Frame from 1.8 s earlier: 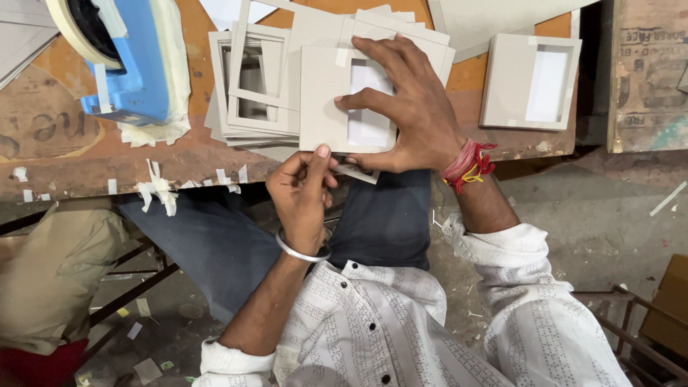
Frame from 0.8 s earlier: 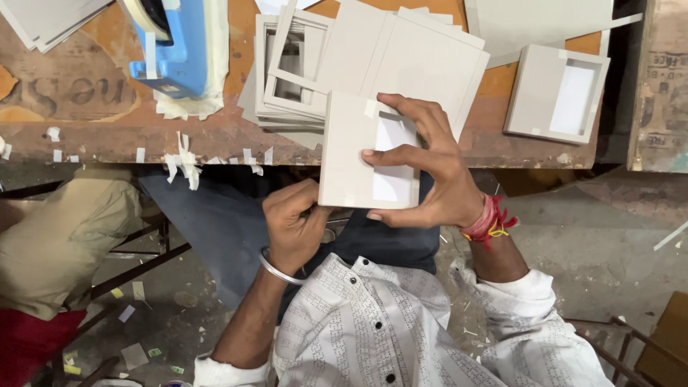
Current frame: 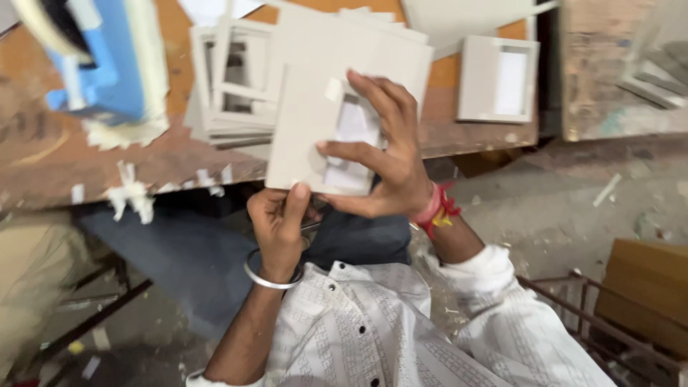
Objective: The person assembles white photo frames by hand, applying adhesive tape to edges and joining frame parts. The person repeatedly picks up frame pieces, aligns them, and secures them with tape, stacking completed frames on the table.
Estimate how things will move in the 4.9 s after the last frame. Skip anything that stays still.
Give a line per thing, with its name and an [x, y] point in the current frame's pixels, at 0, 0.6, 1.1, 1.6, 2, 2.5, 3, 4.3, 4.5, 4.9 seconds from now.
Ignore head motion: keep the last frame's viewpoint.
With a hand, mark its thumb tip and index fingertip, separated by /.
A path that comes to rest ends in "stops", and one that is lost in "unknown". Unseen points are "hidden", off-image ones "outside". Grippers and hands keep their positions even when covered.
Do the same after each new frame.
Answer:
white cardboard window frame: [325, 131] [374, 73] [514, 81] [516, 81] [511, 83] [514, 71] stops
foldable white cardboard window frame: [328, 45] [328, 45] [328, 45] [328, 45] [328, 45] [328, 45] [330, 76] [341, 159] [338, 144] [369, 113]
left hand: [306, 185]/[317, 188] [318, 205]/[314, 196] [333, 216]/[326, 203] [333, 215]/[323, 203] [332, 215]/[321, 205] [331, 213]/[322, 205] [334, 207]/[329, 191] [354, 196]/[339, 176] [336, 199]/[295, 165] [336, 183]/[343, 179]
right hand: [327, 190]/[326, 146] [394, 121]/[395, 118] [520, 123]/[527, 112] [516, 125]/[526, 113] [515, 128]/[526, 111] [395, 149]/[410, 107] [411, 133]/[414, 136] [367, 185]/[382, 157] [374, 165]/[372, 146] [390, 140]/[407, 86]

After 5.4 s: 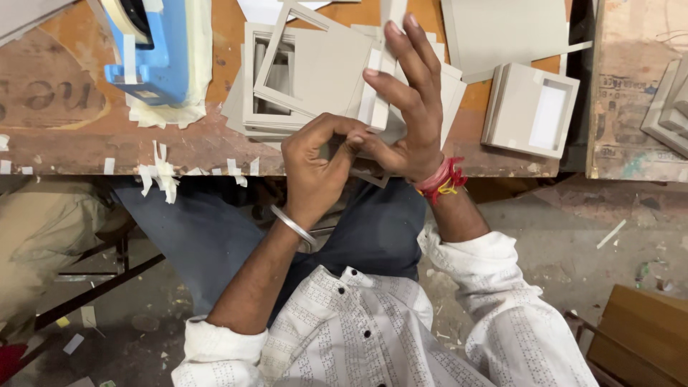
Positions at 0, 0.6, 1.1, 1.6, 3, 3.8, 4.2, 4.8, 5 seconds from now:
foldable white cardboard window frame: [382, 75] [390, 70] [389, 67] [386, 68] [364, 87] [349, 78] [351, 77] [323, 76] [328, 77]
small strip of white tape: hidden hidden [125, 50] [35, 3] [312, 71] [320, 87] [319, 59] [286, 68] [374, 120]
small strip of white tape: hidden hidden hidden [131, 38] [375, 111] [360, 121] hidden hidden hidden
left hand: [361, 134]/[361, 133] [135, 90]/[118, 89] [131, 77]/[132, 99] [117, 43]/[17, 11] [373, 122]/[313, 77] [359, 121]/[323, 91] [364, 131]/[320, 61] [350, 116]/[324, 72] [352, 133]/[365, 100]
right hand: [347, 131]/[365, 75] [348, 130]/[367, 77] [345, 128]/[372, 73] [344, 129]/[371, 74] [347, 119]/[366, 73] [350, 150]/[364, 74] [356, 131]/[374, 71] [363, 151]/[414, 62] [394, 106]/[422, 22]

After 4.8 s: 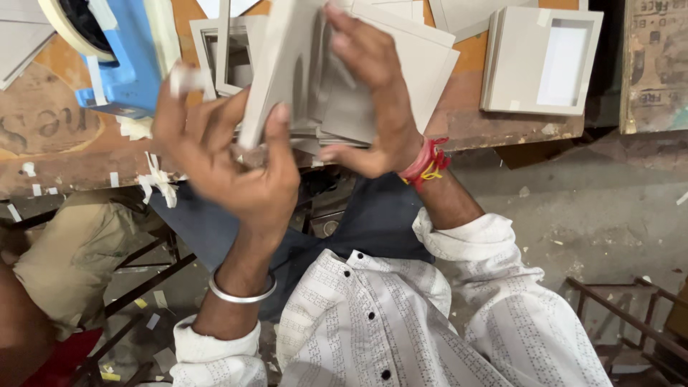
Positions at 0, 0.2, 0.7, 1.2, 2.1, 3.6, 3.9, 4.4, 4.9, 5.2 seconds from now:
foldable white cardboard window frame: [285, 65] [298, 64] [326, 79] [267, 84] [300, 58] [305, 61] [309, 45] [299, 58] [313, 12] [351, 40]
small strip of white tape: [190, 81] [326, 112] [192, 125] [261, 135] [254, 101] [206, 44] [231, 38] [236, 54] [198, 101] [249, 103]
left hand: [286, 116]/[233, 77] [309, 127]/[305, 94] [289, 153]/[188, 136] [285, 124]/[233, 121] [333, 138]/[250, 93] [284, 96]/[203, 46] [287, 86]/[229, 40] [279, 93]/[232, 53] [294, 107]/[159, 43] [314, 110]/[224, 53]
right hand: [316, 149]/[342, 44] [340, 94]/outside [347, 58]/outside [303, 104]/[341, 10] [315, 69]/[300, 25] [291, 98]/[283, 50] [293, 89]/[284, 41] [282, 117]/[284, 84] [320, 113]/[310, 102] [328, 117]/[321, 98]

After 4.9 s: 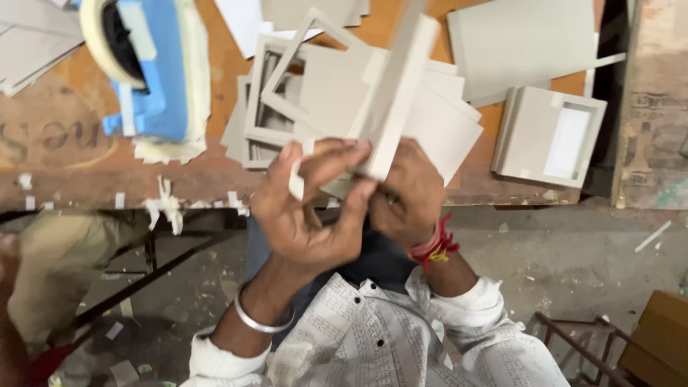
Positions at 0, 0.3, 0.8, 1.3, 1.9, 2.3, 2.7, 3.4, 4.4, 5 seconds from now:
foldable white cardboard window frame: [398, 97] [418, 116] [419, 120] [422, 119] [415, 118] [413, 117] [417, 115] [411, 116] [407, 108] [404, 101]
small strip of white tape: [298, 172] [334, 171] [320, 168] [313, 165] [365, 217] [377, 187] [385, 173] hidden hidden hidden
left hand: [369, 177]/[291, 132] [381, 175]/[331, 135] [377, 183]/[317, 147] [384, 185]/[311, 146] [366, 205]/[362, 192] [373, 189]/[371, 195] [376, 184]/[373, 196] [377, 182]/[345, 206] [404, 207]/[382, 159] [418, 233]/[339, 150]
right hand: [372, 169]/[370, 163] [374, 169]/[374, 155] [374, 176]/[377, 153] [378, 178]/[396, 163] [366, 174]/[392, 142] [366, 173]/[390, 141] [367, 173]/[391, 143] [376, 214]/[389, 149] [372, 168]/[398, 128] [379, 167]/[406, 121]

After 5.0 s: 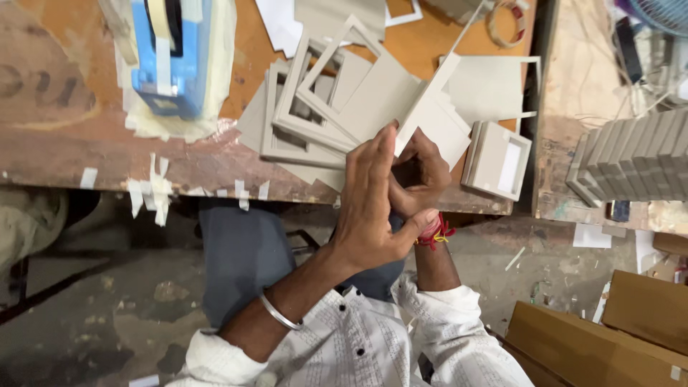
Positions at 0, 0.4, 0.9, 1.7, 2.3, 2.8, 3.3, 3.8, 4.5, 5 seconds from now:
foldable white cardboard window frame: [425, 102] [398, 113] [399, 131] [416, 134] [402, 124] stops
small strip of white tape: hidden hidden hidden hidden hidden hidden hidden [129, 71] [131, 92] [6, 86]
left hand: [432, 211]/[389, 130] [377, 162]/[361, 141] [357, 185]/[332, 165] [365, 167]/[342, 146] [361, 159]/[327, 119] [351, 161]/[325, 127] [346, 159]/[324, 129] [119, 103]/[53, 96] [128, 110]/[129, 135] [64, 97]/[47, 98]
right hand: [382, 163]/[411, 123] [453, 162]/[441, 121] [416, 138]/[464, 92] [414, 121]/[450, 100] [370, 167]/[380, 158] [372, 161]/[377, 166] stops

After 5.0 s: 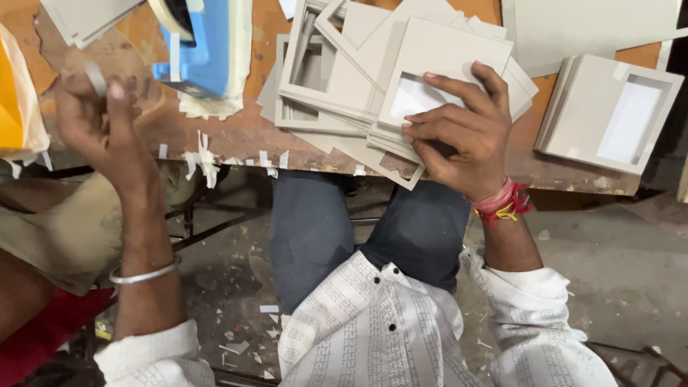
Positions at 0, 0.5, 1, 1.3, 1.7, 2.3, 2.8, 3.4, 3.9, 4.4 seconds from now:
foldable white cardboard window frame: [444, 83] [438, 84] [431, 84] [432, 87] [431, 92] [439, 108] [373, 181] [429, 108] [438, 85] [424, 76]
small strip of white tape: [96, 78] [104, 77] [256, 108] [325, 101] [330, 100] [329, 110] [294, 136] [315, 125] [316, 96] [313, 100]
small strip of white tape: [175, 62] [179, 81] [312, 147] [377, 135] [374, 133] hidden hidden hidden hidden hidden
left hand: [138, 83]/[129, 85] [173, 97]/[113, 74] [309, 137]/[262, 109] [377, 132]/[336, 100] [378, 130]/[342, 103] [383, 156]/[333, 107] [345, 172]/[305, 133] [350, 154]/[322, 124] [352, 122]/[326, 103] [340, 116]/[321, 108]
right hand: [412, 130]/[413, 135] [408, 131]/[410, 135] [406, 134]/[405, 138] [401, 135]/[406, 142] [399, 140]/[404, 145] [407, 155]/[410, 162] [370, 249]/[379, 249] [414, 159]/[440, 79] [426, 151]/[436, 60] [412, 143]/[433, 52]

